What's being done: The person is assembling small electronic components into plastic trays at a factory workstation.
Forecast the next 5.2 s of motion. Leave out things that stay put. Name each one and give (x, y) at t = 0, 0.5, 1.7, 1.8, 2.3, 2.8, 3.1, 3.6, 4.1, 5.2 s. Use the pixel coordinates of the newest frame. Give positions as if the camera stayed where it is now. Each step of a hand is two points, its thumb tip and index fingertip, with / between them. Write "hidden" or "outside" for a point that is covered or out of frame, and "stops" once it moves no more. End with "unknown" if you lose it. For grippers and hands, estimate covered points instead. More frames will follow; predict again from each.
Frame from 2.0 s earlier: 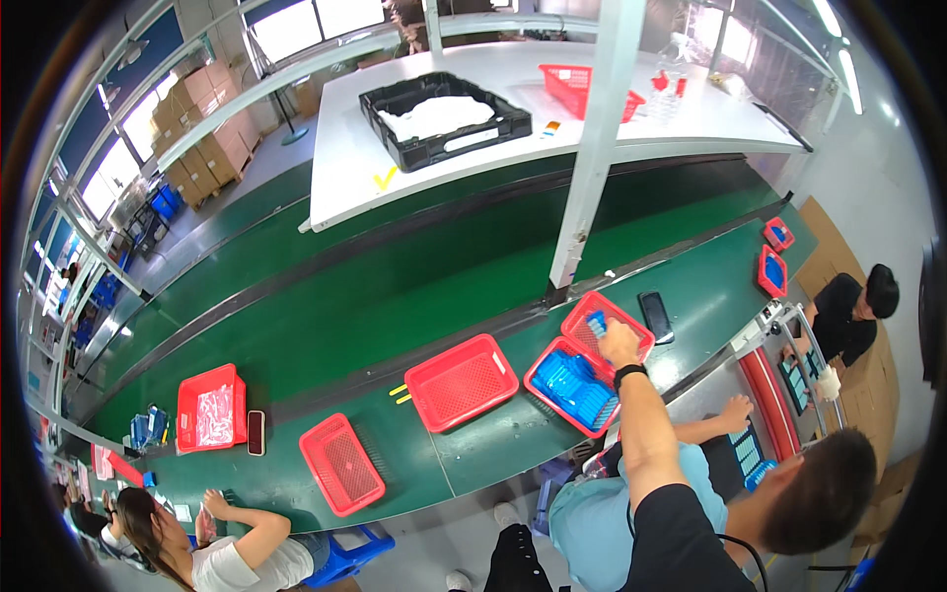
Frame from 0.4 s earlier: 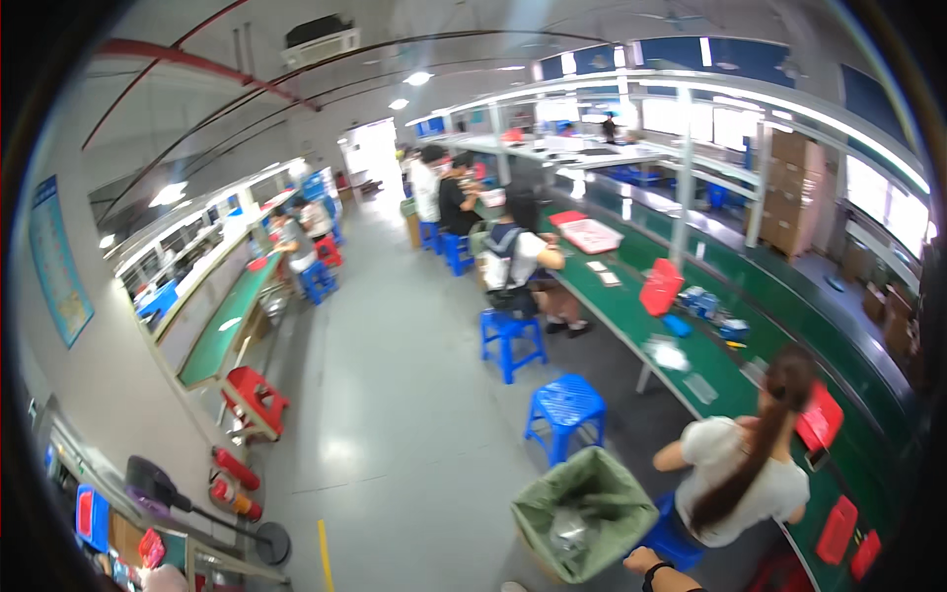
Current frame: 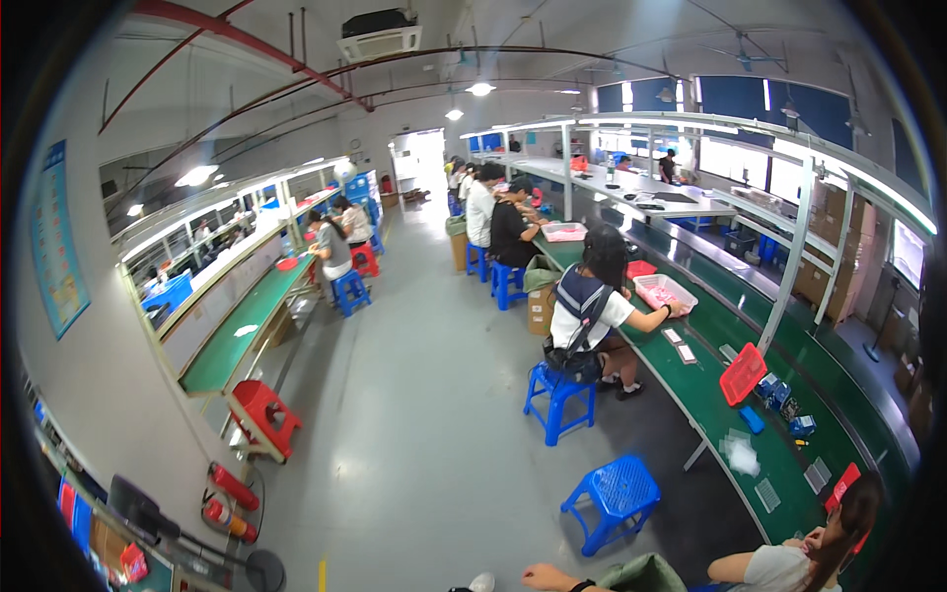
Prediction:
left hand: outside (456, 469)/(444, 469) (646, 443)/(645, 448) (667, 428)/(665, 435) (681, 444)/(680, 448) (675, 428)/(678, 431) (728, 376)/(730, 368) (731, 387)/(727, 384) (727, 390)/(725, 385) (715, 395)/(721, 378)
right hand: (530, 580)/(533, 579) (600, 582)/(600, 587) (624, 528)/(623, 536) (627, 532)/(627, 539) (647, 497)/(649, 499) (691, 440)/(693, 438) (748, 400)/(764, 405) (761, 393)/(762, 400) (753, 396)/(758, 403) (744, 429)/(759, 420)

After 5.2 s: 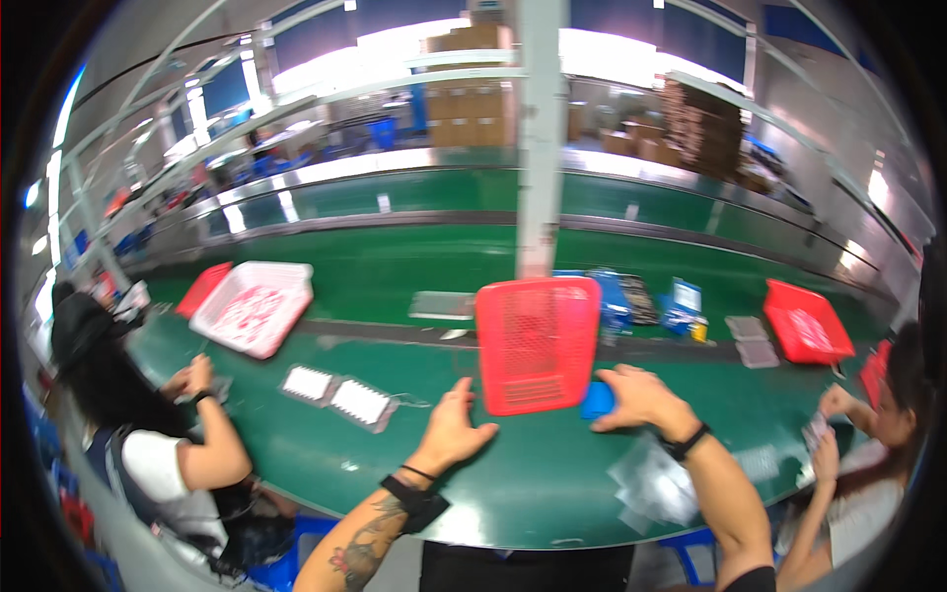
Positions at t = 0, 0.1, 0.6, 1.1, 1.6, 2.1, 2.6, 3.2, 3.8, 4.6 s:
clear component tray: (361, 403) (361, 403) (381, 437) (548, 506) stops
blue adhesive sheet: hidden hidden hidden (608, 400) (586, 510) (561, 544) (529, 586) (522, 582) (540, 504) (544, 505)
left hand: (488, 427)/(464, 381) (460, 433)/(446, 384) (371, 449)/(387, 414) (535, 529)/(534, 474) (529, 546)/(520, 507) (533, 547)/(536, 540) (539, 554)/(536, 549) (468, 591)/(466, 587) (499, 515)/(496, 494) (505, 519)/(505, 505)
right hand: (600, 426)/(604, 379) (616, 428)/(622, 379) (632, 459)/(642, 404) (602, 435)/(620, 392) (620, 557)/(603, 501) (625, 565)/(586, 530) (556, 557)/(557, 545) (650, 507)/(685, 468) (563, 510)/(560, 505) (596, 494)/(597, 486)

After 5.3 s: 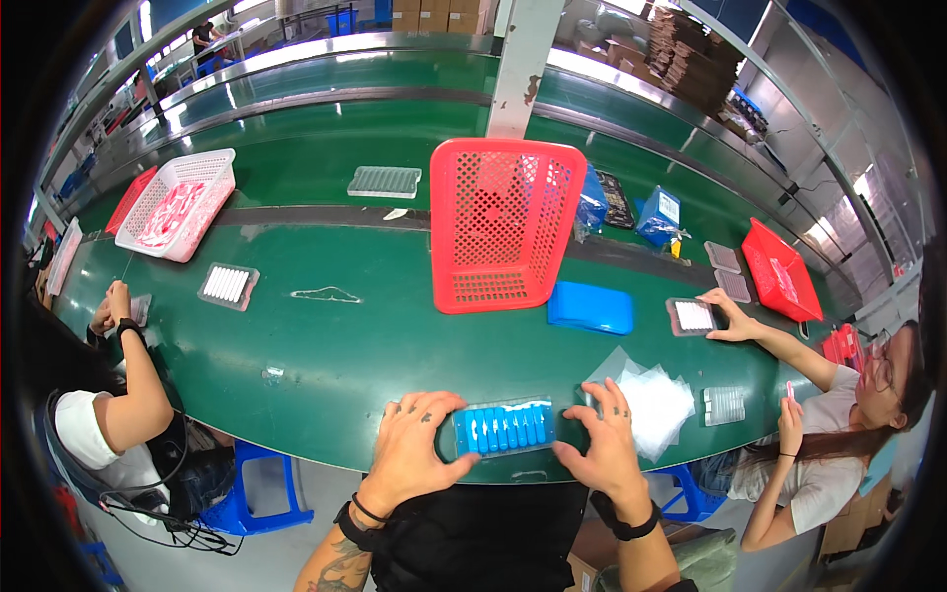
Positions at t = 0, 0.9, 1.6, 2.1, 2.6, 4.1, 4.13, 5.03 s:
clear component tray: (505, 428) (440, 417) (209, 363) (209, 363) (209, 363) hidden hidden hidden
clear component tray: (228, 286) (228, 286) (224, 287) (432, 406) (519, 441) stops
blue adhesive sheet: (505, 428) (486, 287) stops
blue adhesive sheet: hidden hidden hidden hidden (587, 311) (527, 513) (540, 512) (517, 442)
left hand: (467, 451)/(460, 407) (409, 453)/(401, 383) (259, 285)/(255, 276) (427, 427)/(446, 370) (522, 459)/(515, 394) (462, 514)/(458, 509) (469, 511)/(463, 507) (461, 455)/(463, 436)
right hand: (557, 445)/(569, 420) (519, 330)/(541, 320) (593, 490)/(594, 468) (579, 387)/(599, 336) (582, 349)/(593, 305) (578, 494)/(602, 430) (562, 520)/(576, 447) (538, 451)/(534, 447)

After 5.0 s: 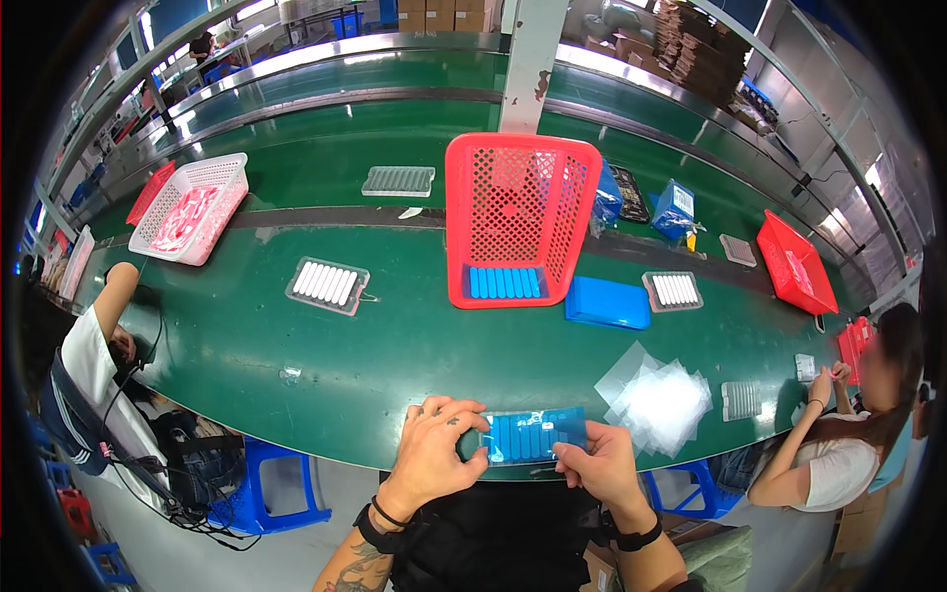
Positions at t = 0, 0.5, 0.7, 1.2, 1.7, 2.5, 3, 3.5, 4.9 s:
clear component tray: (530, 440) (530, 439) (527, 438) (518, 440) (519, 438) (512, 421) (511, 423) (255, 367) (234, 354)
blue adhesive sheet: (534, 437) (533, 436) (530, 435) (518, 438) (519, 436) (503, 430) (501, 284) stops
left hand: (479, 451)/(481, 432) (479, 449)/(481, 432) (477, 449)/(477, 434) (476, 450)/(477, 432) (493, 470)/(482, 393) (498, 457)/(468, 380) (493, 458)/(478, 388) (246, 375)/(249, 345) (515, 425)/(509, 383)
right hand: (556, 446)/(552, 442) (551, 447)/(548, 442) (557, 449)/(553, 442) (524, 475)/(512, 444) (546, 442)/(564, 442) (531, 428)/(548, 427) (528, 259)/(544, 273) (589, 430)/(603, 405) (604, 454)/(581, 388)

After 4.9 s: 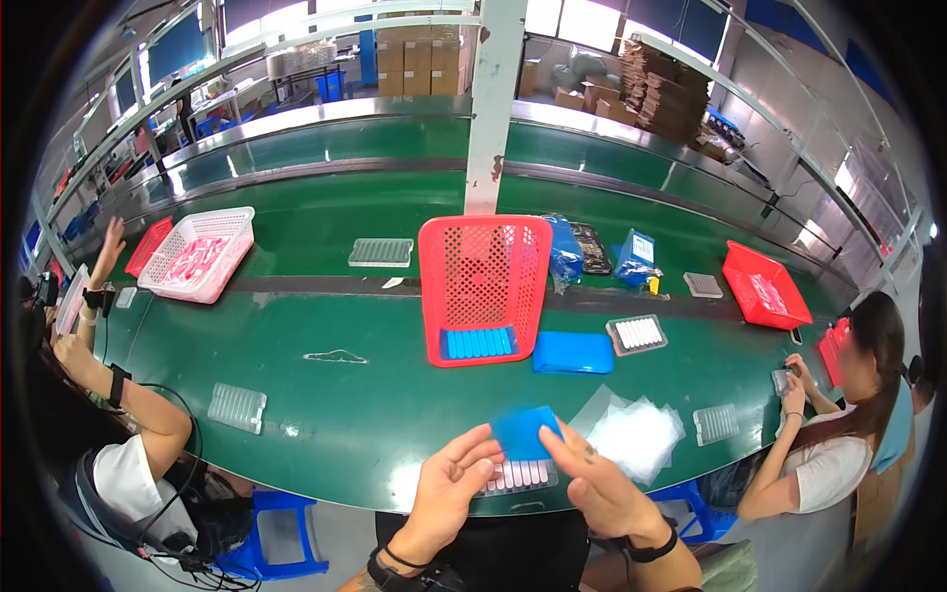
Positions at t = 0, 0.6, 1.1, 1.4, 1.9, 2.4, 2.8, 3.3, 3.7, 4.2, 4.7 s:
clear component tray: (515, 474) (515, 474) (515, 474) (515, 474) (515, 474) (508, 470) (506, 471) (509, 468) (488, 480) (506, 470) (328, 433)
blue adhesive sheet: (525, 434) (485, 538) (449, 491) (450, 529) (511, 482) (511, 466) (508, 470) (509, 468) (453, 448) (472, 344) (482, 345)
clear backing film: hidden hidden (604, 462) (629, 444) hidden hidden hidden hidden hidden hidden hidden
left hand: (489, 464)/(483, 429) (519, 502)/(518, 491) (393, 497)/(390, 491) (406, 538)/(402, 533) (463, 486)/(457, 470) (465, 484)/(465, 468) (467, 486)/(466, 469) (471, 492)/(467, 460) (481, 502)/(461, 433) (487, 500)/(475, 438) (310, 459)/(309, 410)
right hand: (566, 480)/(543, 427) (517, 515)/(515, 483) (622, 441)/(619, 438) (632, 445)/(638, 430) (539, 486)/(534, 477) (534, 469)/(529, 463) (524, 486)/(525, 459) (557, 480)/(565, 461) (495, 446)/(525, 458) (494, 346)/(514, 353) (566, 471)/(574, 455)

